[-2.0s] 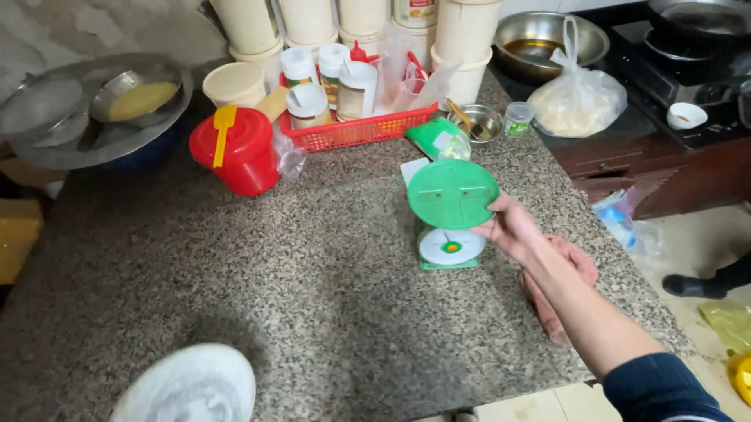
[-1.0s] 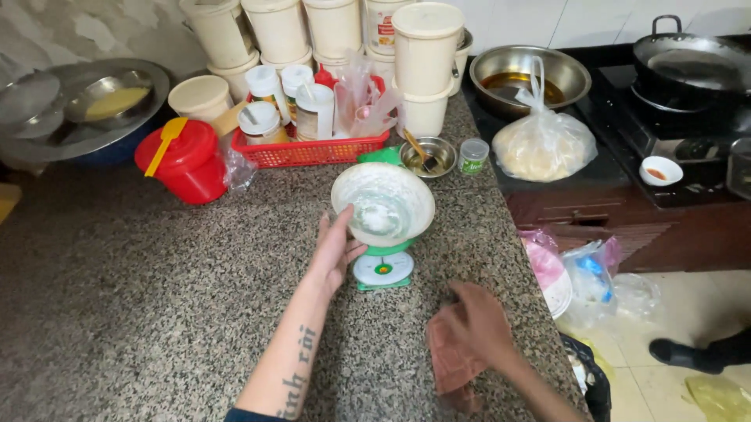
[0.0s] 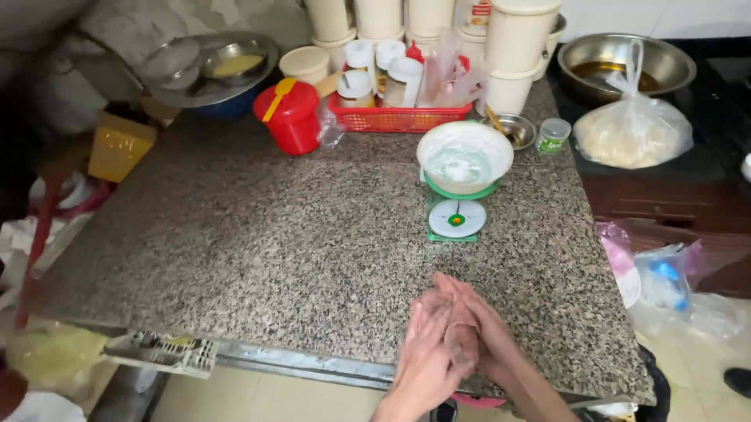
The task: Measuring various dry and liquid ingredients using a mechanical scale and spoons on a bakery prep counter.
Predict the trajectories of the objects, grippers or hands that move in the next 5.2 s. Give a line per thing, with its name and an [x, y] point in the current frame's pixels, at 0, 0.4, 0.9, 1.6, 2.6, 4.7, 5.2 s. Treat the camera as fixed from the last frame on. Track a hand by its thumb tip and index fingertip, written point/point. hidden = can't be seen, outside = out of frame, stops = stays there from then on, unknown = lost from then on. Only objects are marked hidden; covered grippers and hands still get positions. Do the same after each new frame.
pink cloth: [455, 322] [469, 309] [476, 299] [502, 296] stops
open tub with yellow label and metal spoon: [356, 90] [356, 90] [356, 90] [350, 85] [380, 132] [396, 158] [396, 158]
white round jar lid: [390, 49] [390, 49] [390, 49] [390, 49] [390, 49] [390, 49] [380, 62]
left hand: [464, 358]/[464, 331] [475, 346]/[481, 309] [427, 271]/[420, 291] [352, 101]/[349, 101] [381, 144]/[372, 142] [369, 76]/[372, 58] [385, 86]/[381, 59]
right hand: [459, 296]/[440, 278] [473, 286]/[459, 280] [466, 280]/[481, 261] [410, 271]/[415, 262] [369, 236]/[397, 242] unknown

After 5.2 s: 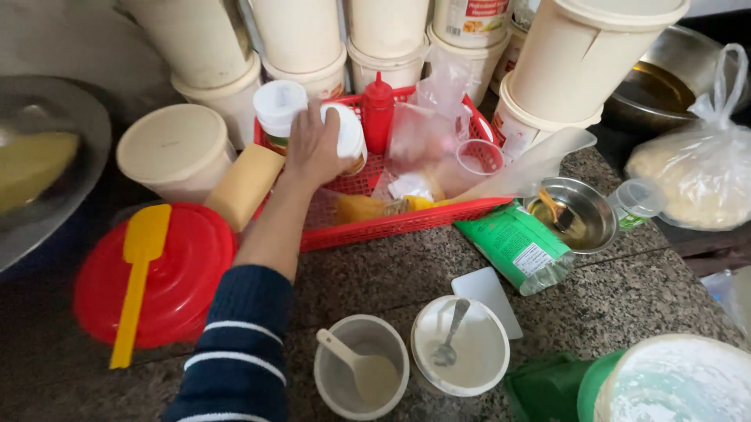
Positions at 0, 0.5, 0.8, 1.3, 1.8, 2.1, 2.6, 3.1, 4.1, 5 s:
open white plastic tub: [361, 367] [361, 367] [361, 367] [361, 367] [381, 384] outside outside outside outside outside
large white plastic spoon: [357, 363] [357, 363] [357, 363] [357, 363] [357, 370] outside outside outside outside outside
white jar with orange and green label: [343, 140] [284, 183] outside outside outside stops
white round jar lid: [338, 127] [257, 152] outside outside outside stops
left hand: [354, 162]/[335, 119] [289, 213]/[248, 95] outside/[264, 387] outside [388, 421]/[390, 407] outside outside outside outside outside

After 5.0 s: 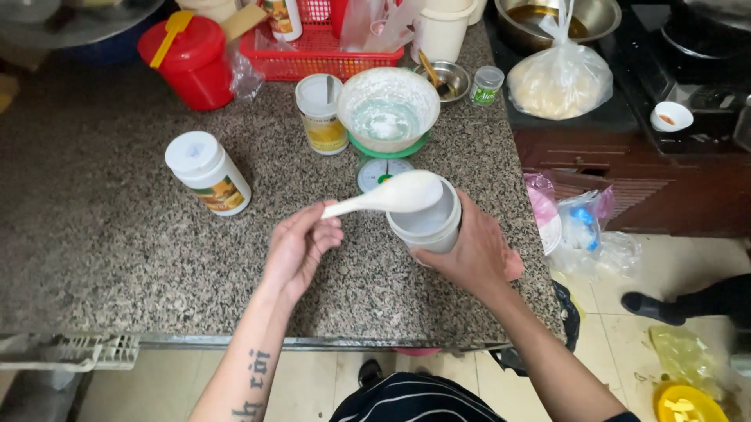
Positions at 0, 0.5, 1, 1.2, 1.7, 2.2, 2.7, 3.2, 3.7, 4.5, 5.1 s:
open white plastic tub: [427, 220] [415, 243] [415, 244] [413, 244] [413, 239] [411, 241] [409, 242] [412, 242] [412, 241] [418, 237] [385, 246]
large white plastic spoon: [390, 197] [351, 104] [355, 104] [353, 105] [351, 107] [349, 107] [348, 107] [345, 101] [352, 112] [345, 109] [357, 243]
left hand: [319, 208]/[335, 204] [314, 107]/[321, 105] [325, 104]/[332, 102] [321, 105]/[329, 103] [318, 106]/[325, 103] [316, 108]/[324, 105] [321, 106]/[330, 104] [313, 106]/[321, 101] [330, 116]/[336, 112] [284, 123]/[299, 120] [343, 237]/[340, 226]
right hand: [410, 255]/[455, 189] [403, 269]/[439, 215] [401, 269]/[441, 214] [401, 267]/[440, 215] [396, 262]/[436, 209] [394, 263]/[435, 211] [397, 263]/[430, 215] [399, 260]/[436, 209] [396, 261]/[436, 211] [400, 258]/[441, 209] [373, 281]/[403, 215]

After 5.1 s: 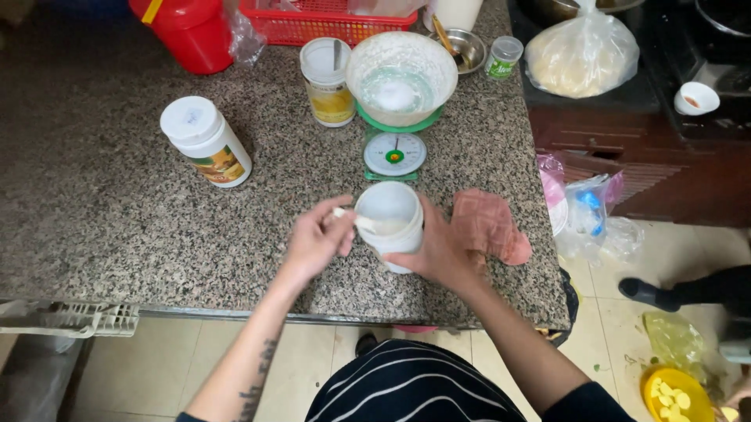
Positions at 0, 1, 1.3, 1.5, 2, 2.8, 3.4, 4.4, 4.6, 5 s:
open white plastic tub: [391, 225] [286, 135] stops
large white plastic spoon: [364, 222] [288, 146] [265, 123] stops
white jar with orange and green label: [207, 142] [207, 142] [207, 142] [207, 142] [216, 162] [383, 245] [382, 246] [420, 240] [410, 245] [416, 247]
white round jar lid: [190, 118] [190, 118] [190, 118] [192, 128] [197, 159] [362, 250] [360, 253] [317, 260] stops
left hand: [349, 215]/[346, 203] [272, 107]/[244, 86] [278, 62]/[266, 56] [239, 83]/[217, 73] [224, 194]/[203, 133] [366, 282]/[375, 226] [371, 256]/[344, 217] [335, 259]/[320, 241] [382, 255]/[384, 246] [386, 252]/[386, 251]
right hand: [378, 261]/[412, 194] [379, 234]/[405, 191] [406, 259]/[418, 237] [408, 259]/[421, 243] [394, 253]/[412, 239] [387, 272]/[389, 215] [391, 271]/[396, 217] [402, 273]/[434, 214] [401, 276]/[423, 215] [419, 279]/[431, 219]

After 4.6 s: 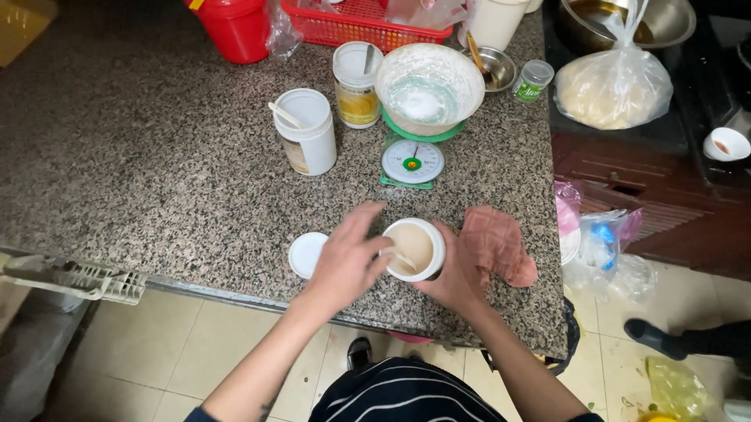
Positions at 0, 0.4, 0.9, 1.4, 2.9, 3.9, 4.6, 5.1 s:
white jar with orange and green label: [414, 251] [420, 254] [431, 241] [466, 198] [480, 186] [454, 190] [490, 142] [484, 180]
small white measuring spoon: [402, 258] [409, 255] [398, 237] [436, 181] [424, 68] [417, 185] [429, 70] [429, 64]
left hand: [385, 256]/[388, 248] [389, 254]/[390, 253] [415, 240]/[414, 241] [401, 177]/[404, 181] [400, 76]/[398, 80] [393, 174]/[394, 181] [390, 68]/[392, 75] [402, 69]/[399, 69]
right hand: [401, 280]/[431, 223] [418, 285]/[438, 228] [436, 268]/[455, 214] [447, 241]/[496, 184] [451, 223]/[508, 178] [437, 234]/[481, 181] [454, 187]/[523, 140] [454, 217]/[515, 173]

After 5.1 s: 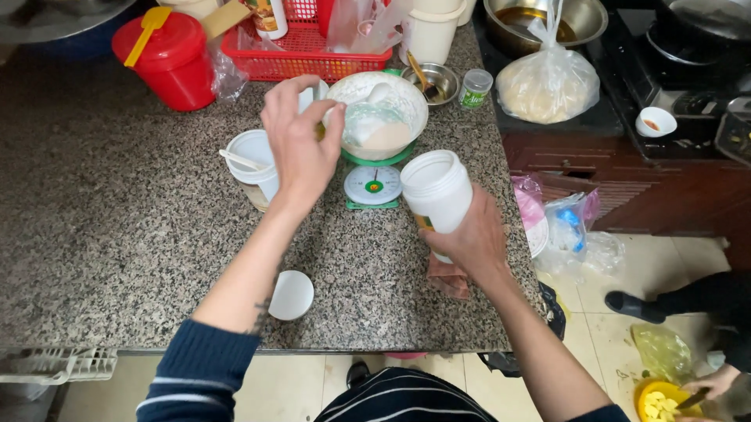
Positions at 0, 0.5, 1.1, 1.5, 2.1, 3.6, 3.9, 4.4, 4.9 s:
white jar with orange and green label: [439, 199] [383, 247] [410, 221] [414, 186] [402, 247] [390, 233] [379, 245] [391, 262] [379, 280]
small white measuring spoon: [366, 98] [359, 241] [368, 214] [370, 146] [351, 105] [346, 198] [362, 226] [382, 265] [369, 279]
left hand: [341, 107]/[339, 107] [350, 240]/[349, 244] [335, 210]/[341, 217] [324, 150]/[334, 159] [320, 101]/[322, 113] [309, 199]/[314, 199] [334, 235]/[338, 229] [318, 308]/[307, 270] [362, 286]/[365, 273]
right hand: [420, 236]/[469, 185] [386, 286]/[403, 226] [401, 264]/[438, 207] [394, 229]/[444, 174] [389, 281]/[422, 232] [372, 271]/[408, 222] [377, 288]/[402, 234] [388, 302]/[410, 245] [387, 304]/[400, 251]

